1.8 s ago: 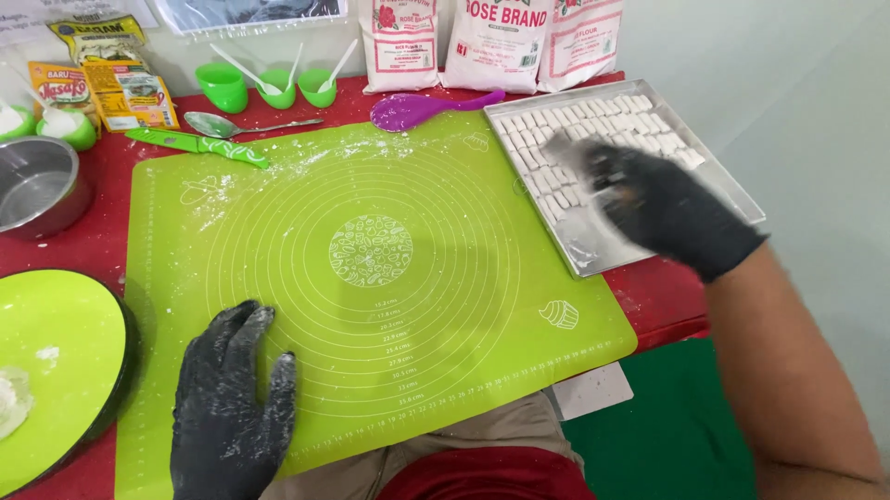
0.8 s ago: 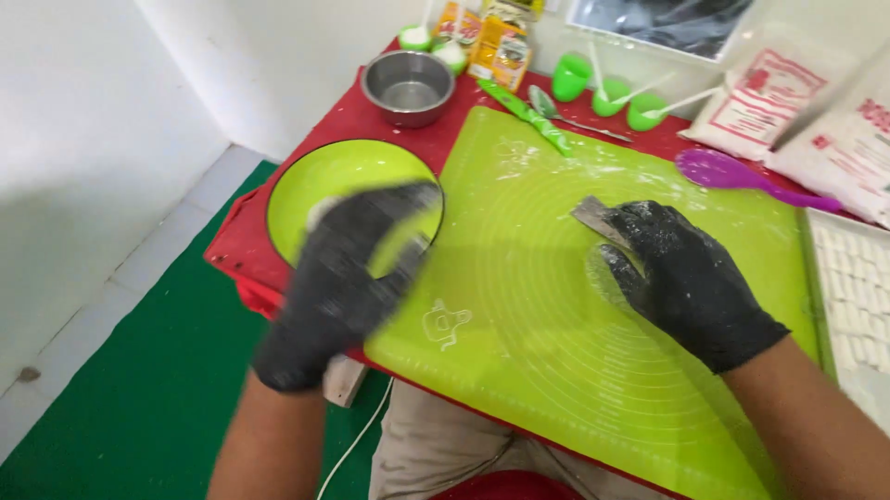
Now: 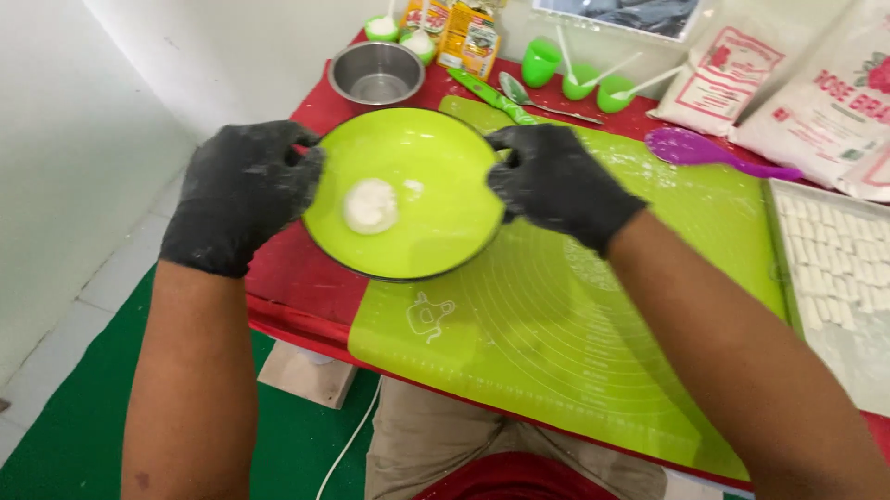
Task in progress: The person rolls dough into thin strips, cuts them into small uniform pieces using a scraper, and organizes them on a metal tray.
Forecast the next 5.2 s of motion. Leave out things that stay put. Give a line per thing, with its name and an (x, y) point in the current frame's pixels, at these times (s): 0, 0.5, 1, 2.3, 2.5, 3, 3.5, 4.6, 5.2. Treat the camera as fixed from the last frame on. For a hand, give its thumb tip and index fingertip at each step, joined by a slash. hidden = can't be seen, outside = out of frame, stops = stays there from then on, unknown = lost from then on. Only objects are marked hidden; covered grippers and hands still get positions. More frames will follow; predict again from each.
green plate with black rim: (403, 194) (558, 257) (549, 259) stops
large white dough ball: (370, 206) (525, 261) stops
left hand: (317, 153)/(314, 144) (530, 179)/(523, 181) (521, 192)/(523, 186) stops
right hand: (482, 178)/(474, 154) (647, 236)/(633, 214) (571, 261)/(554, 236) (572, 234)/(573, 226) (575, 234)/(570, 218) (566, 260)/(562, 256) (558, 270)/(559, 270) (537, 269)/(534, 260) (545, 272)/(537, 238)

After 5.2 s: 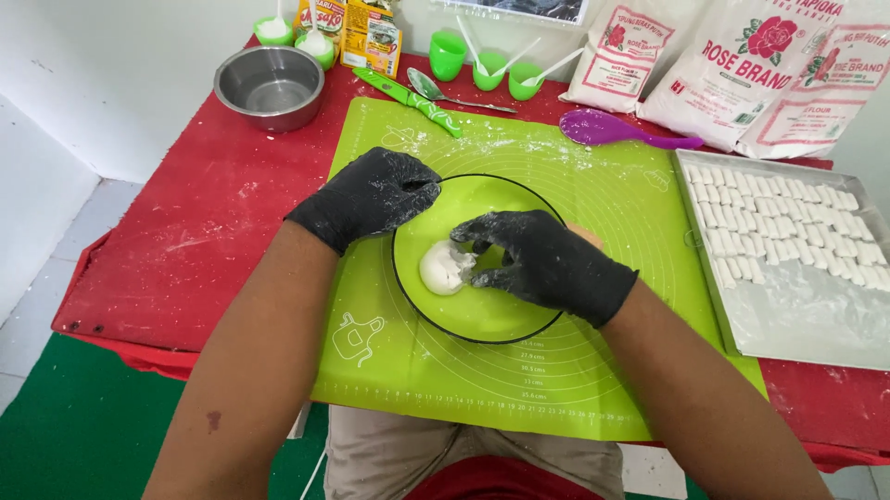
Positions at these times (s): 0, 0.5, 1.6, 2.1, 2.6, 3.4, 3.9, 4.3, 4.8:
small white dough piece: hidden hidden (462, 253) (464, 256) (472, 258) (484, 262) hidden hidden hidden
right hand: (470, 274)/(458, 240) (464, 267)/(469, 265) (460, 258)/(453, 245) (465, 266)/(451, 239) (467, 266)/(466, 268) (483, 271)/(481, 238) (473, 259)/(473, 246) (473, 253)/(462, 232) (466, 272)/(475, 271)

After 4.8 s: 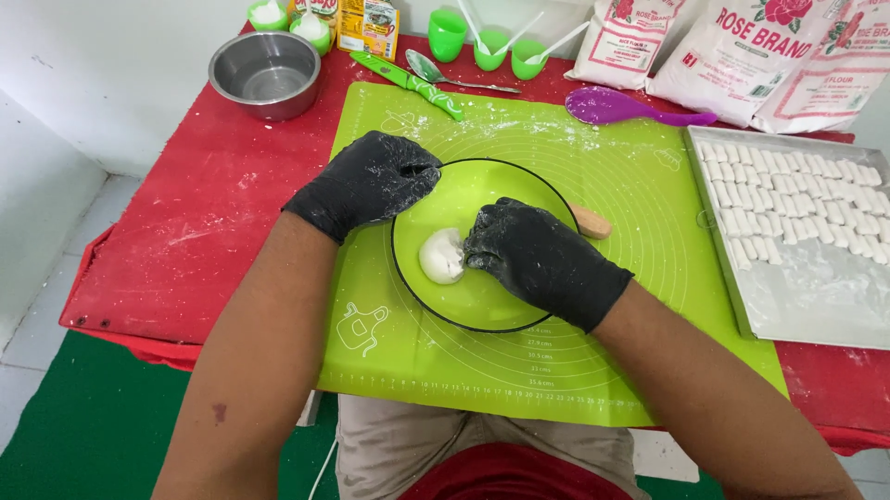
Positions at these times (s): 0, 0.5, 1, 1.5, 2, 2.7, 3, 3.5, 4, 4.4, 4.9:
small white dough piece: hidden (483, 250) (493, 234) (490, 242) (487, 250) (496, 238) (490, 229) (492, 236) (494, 244) (522, 283) (516, 269)
right hand: (470, 258)/(480, 257) (505, 260)/(478, 250) (506, 243)/(482, 231) (491, 252)/(485, 246) (491, 250)/(472, 246) (496, 243)/(487, 229) (491, 235)/(483, 216) (494, 260)/(484, 249) (493, 259)/(493, 243) (501, 288)/(504, 280) (517, 227)/(498, 217)

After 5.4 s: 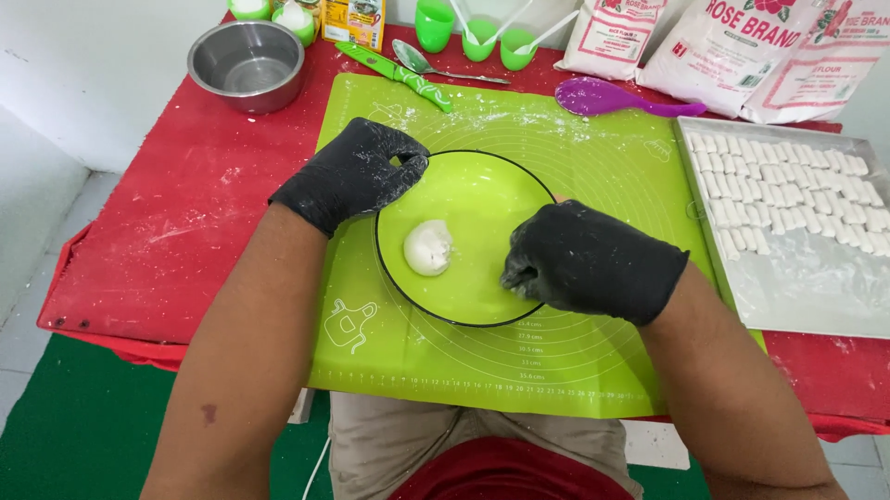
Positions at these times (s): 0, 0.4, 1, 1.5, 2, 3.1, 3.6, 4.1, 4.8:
small white dough piece: (500, 247) (495, 235) (486, 241) (478, 247) (469, 277) (484, 271) (493, 272) (501, 273) (493, 306)
right hand: (516, 290)/(520, 290) (493, 230)/(483, 233) (488, 288)/(488, 288) (477, 248)/(470, 237) (467, 281)/(463, 280) (479, 272)/(471, 264) (478, 301)/(466, 289) (480, 282)/(482, 269) (485, 313)/(476, 315)

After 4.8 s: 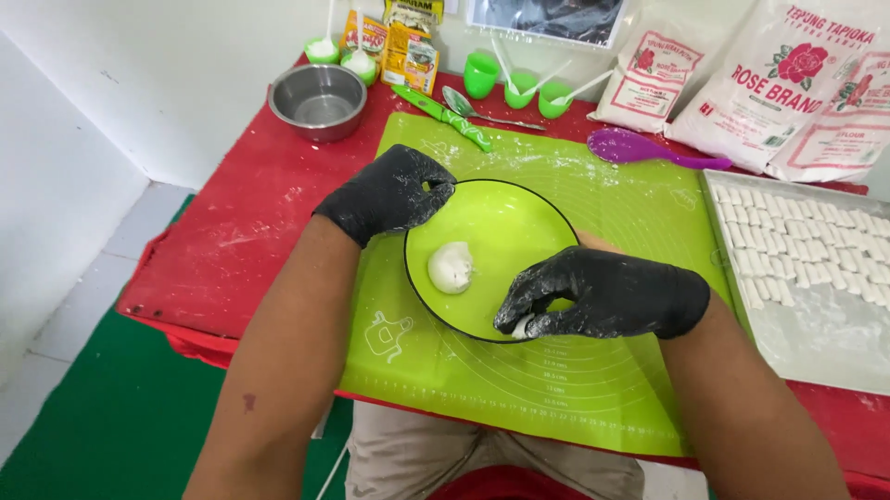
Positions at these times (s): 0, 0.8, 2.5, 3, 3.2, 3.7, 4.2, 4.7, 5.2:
green plate with black rim: (492, 260) (246, 244) (311, 232) stops
large white dough ball: (451, 267) (222, 262) (244, 257) stops
small white dough piece: (523, 328) (529, 213) (566, 188) (389, 82) (330, 47) (313, 87) (319, 105) (308, 81) (442, 54)
left hand: (452, 187)/(452, 190) (196, 188)/(204, 185) (555, 171)/(559, 159) (415, 21)/(405, 21) (344, 57)/(329, 32) (308, 89)/(314, 73) (323, 114)/(323, 99) (311, 80)/(303, 64) (420, 64)/(440, 44)
right hand: (515, 333)/(506, 335) (531, 214)/(514, 208) (546, 196)/(556, 159) (530, 209)/(552, 149) (533, 216)/(541, 157) (526, 230)/(514, 178) (524, 233)/(513, 182) (522, 234)/(511, 181) (534, 209)/(562, 140)

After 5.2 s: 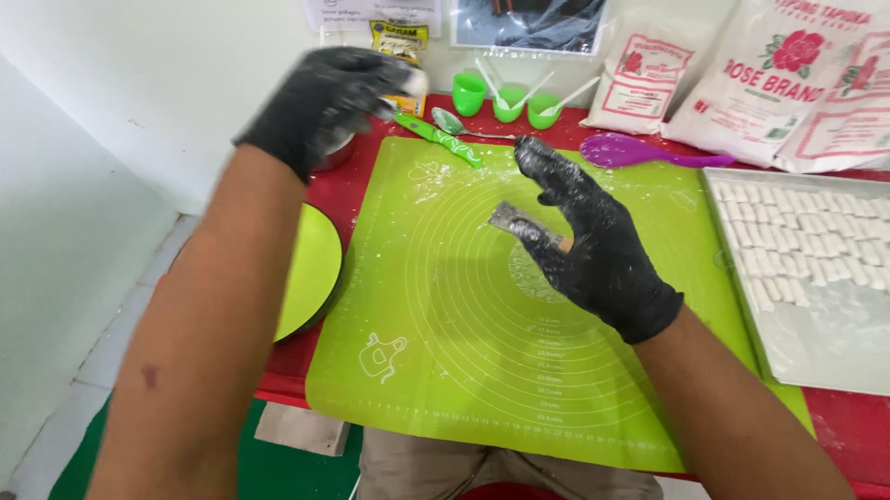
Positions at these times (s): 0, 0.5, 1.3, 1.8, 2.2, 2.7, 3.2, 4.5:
metal scraper with wooden handle: (542, 235) (542, 235) (542, 235) (542, 235) (534, 233) (661, 263) (656, 257) (656, 257)
left hand: (392, 95)/(410, 75) (533, 164)/(535, 163) (459, 146)/(503, 112) (467, 155)/(500, 128) (439, 127)/(474, 114) (471, 108)/(491, 94) (540, 142)/(590, 127) (555, 173)/(587, 146)
right hand: (505, 227)/(523, 159) (540, 195)/(547, 161) (458, 271)/(448, 204) (488, 238)/(483, 170) (544, 243)/(541, 216) (623, 209)/(656, 188) (574, 169)/(581, 113) (612, 195)/(642, 149)

